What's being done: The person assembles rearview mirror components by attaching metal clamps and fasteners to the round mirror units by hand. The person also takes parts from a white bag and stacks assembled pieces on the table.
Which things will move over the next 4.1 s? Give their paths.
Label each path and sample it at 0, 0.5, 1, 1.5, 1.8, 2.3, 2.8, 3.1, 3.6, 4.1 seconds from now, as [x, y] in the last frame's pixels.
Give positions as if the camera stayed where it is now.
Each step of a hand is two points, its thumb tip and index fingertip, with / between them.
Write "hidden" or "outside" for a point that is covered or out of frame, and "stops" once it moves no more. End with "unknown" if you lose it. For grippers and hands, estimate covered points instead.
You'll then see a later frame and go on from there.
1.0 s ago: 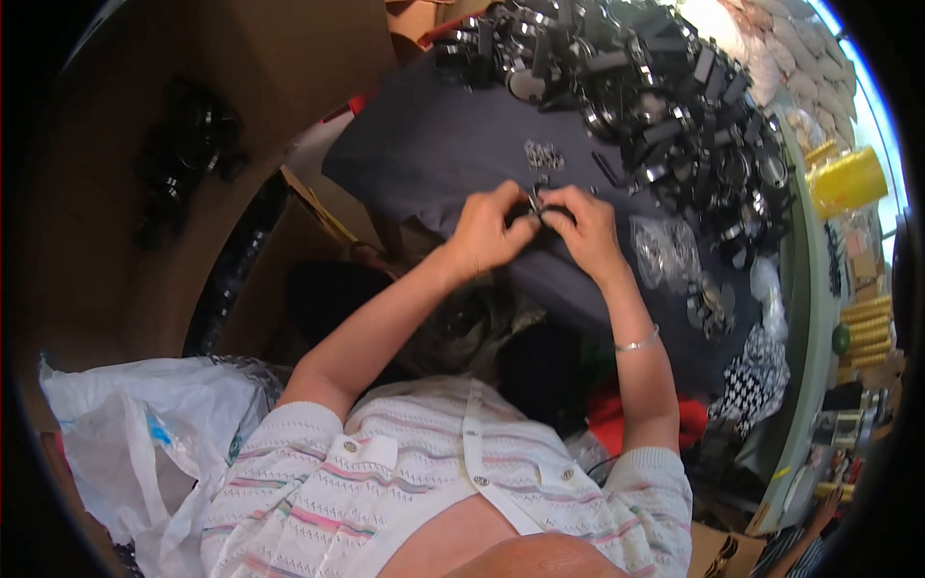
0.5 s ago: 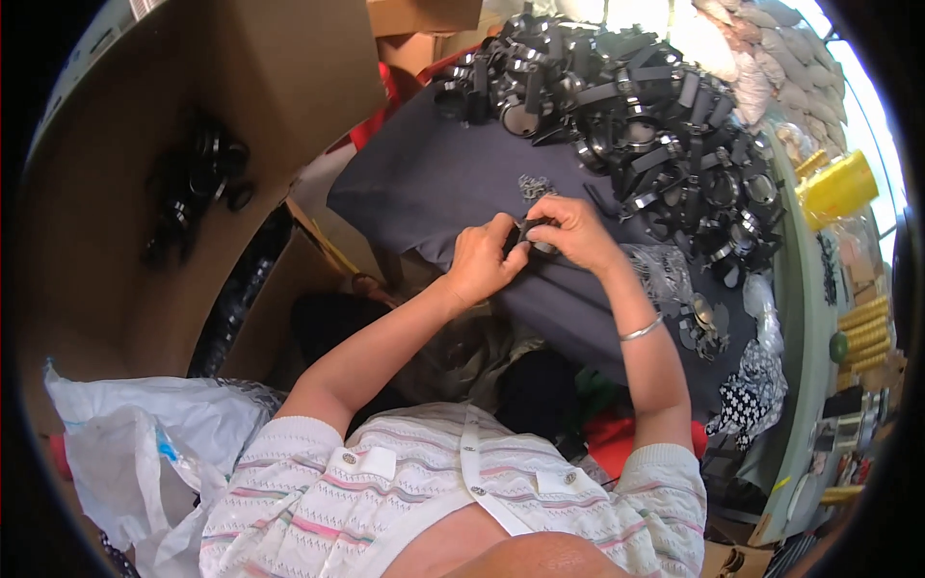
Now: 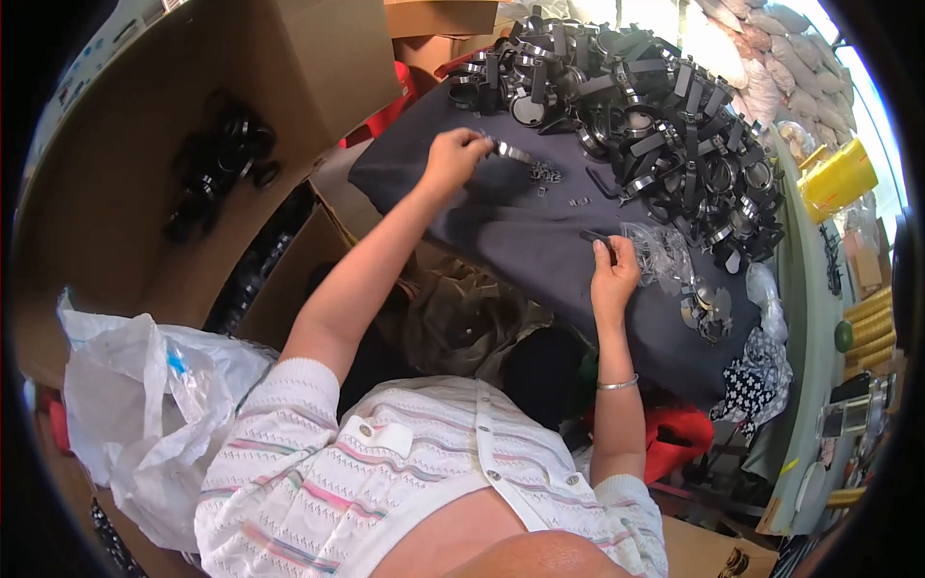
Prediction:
metal ring clamp with black handle: [266, 175] [266, 175] [270, 184] [296, 129] [465, 186] [535, 207] [538, 205] [536, 205] stops
small black rectangular plastic cover: [600, 238] hidden hidden hidden [483, 227] [534, 237] [580, 247] stops
left hand: [488, 144]/[487, 149] [417, 109]/[411, 94] [272, 185]/[270, 183] [279, 105]/[285, 120] [450, 146]/[461, 166] [528, 225]/[527, 191] stops
right hand: [598, 241]/[604, 242] [597, 239]/[603, 236] [595, 247]/[603, 233] [554, 231]/[562, 215] [487, 245]/[496, 237] [543, 248]/[547, 247] [707, 308]/[705, 295] [699, 313]/[698, 302] [693, 292]/[687, 283] [698, 283]/[699, 276]

